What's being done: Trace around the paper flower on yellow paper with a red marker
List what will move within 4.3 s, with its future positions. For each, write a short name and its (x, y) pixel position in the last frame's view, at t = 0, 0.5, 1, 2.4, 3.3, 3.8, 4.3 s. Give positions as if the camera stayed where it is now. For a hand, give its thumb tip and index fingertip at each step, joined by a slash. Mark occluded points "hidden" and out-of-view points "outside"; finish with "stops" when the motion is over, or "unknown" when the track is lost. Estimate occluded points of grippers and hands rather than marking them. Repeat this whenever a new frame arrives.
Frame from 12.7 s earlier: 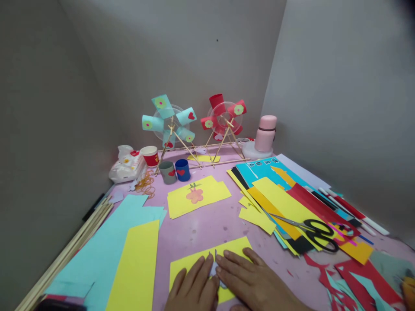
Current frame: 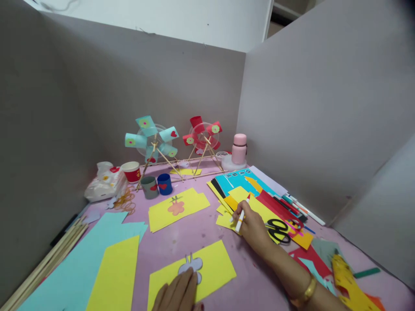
red marker with white barrel: (242, 216) (229, 217) (212, 279) (219, 282) (224, 283) (244, 258) (218, 280)
right hand: (236, 218)/(237, 216) (218, 211)/(220, 218) (203, 289)/(194, 282) (208, 281)/(197, 285) (219, 289)/(200, 282) (228, 251)/(225, 253) (206, 290)/(198, 275)

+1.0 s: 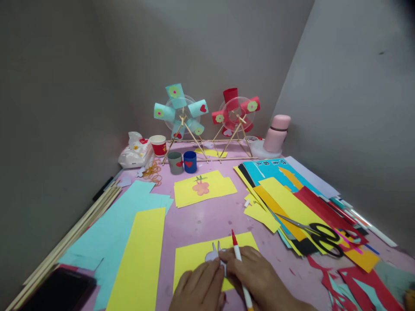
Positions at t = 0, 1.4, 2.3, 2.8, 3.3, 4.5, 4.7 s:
red marker with white barrel: (241, 269) (247, 272) (255, 277) (286, 259) (249, 273) (254, 269) (251, 273)
right hand: (230, 276)/(220, 265) (234, 267)/(222, 269) (247, 281)/(227, 268) (262, 245)/(260, 247) (235, 280)/(226, 261) (244, 266)/(230, 254) (241, 266)/(223, 255)

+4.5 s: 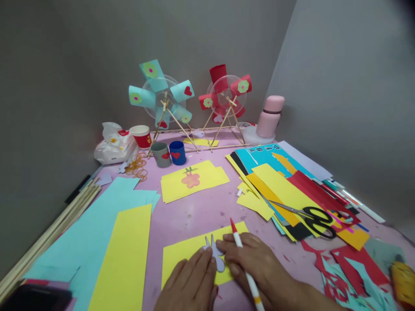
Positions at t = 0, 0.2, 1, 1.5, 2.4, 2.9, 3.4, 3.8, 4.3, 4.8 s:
red marker with white barrel: (246, 265) (243, 269) (253, 225) (254, 242) (252, 283) (250, 279) (253, 283) (254, 280) (258, 237) (251, 246)
left hand: (211, 283)/(216, 263) (220, 283)/(217, 257) (215, 280)/(218, 258) (216, 275)/(219, 256) (205, 271)/(219, 252) (207, 288)/(214, 266) (207, 285)/(215, 268) (208, 284)/(217, 267) (206, 280)/(219, 264) (201, 279)/(218, 262)
right hand: (235, 262)/(220, 251) (232, 262)/(213, 253) (230, 217)/(230, 230) (226, 231)/(226, 236) (222, 264)/(223, 268) (223, 263)/(222, 269) (223, 262)/(221, 266) (225, 261)/(222, 269) (231, 230)/(231, 243) (226, 238)/(230, 252)

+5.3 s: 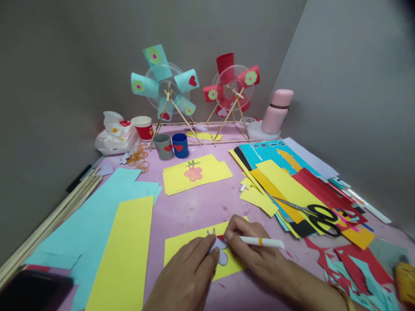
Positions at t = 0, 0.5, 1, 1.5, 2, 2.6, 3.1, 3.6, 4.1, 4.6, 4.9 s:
right hand: (227, 232)/(231, 246) (227, 232)/(231, 246) (226, 230)/(230, 244) (226, 229)/(229, 242) (225, 228)/(227, 240) (224, 228)/(226, 238) (226, 228)/(226, 228) (231, 233)/(228, 234) (230, 234)/(226, 237) stops

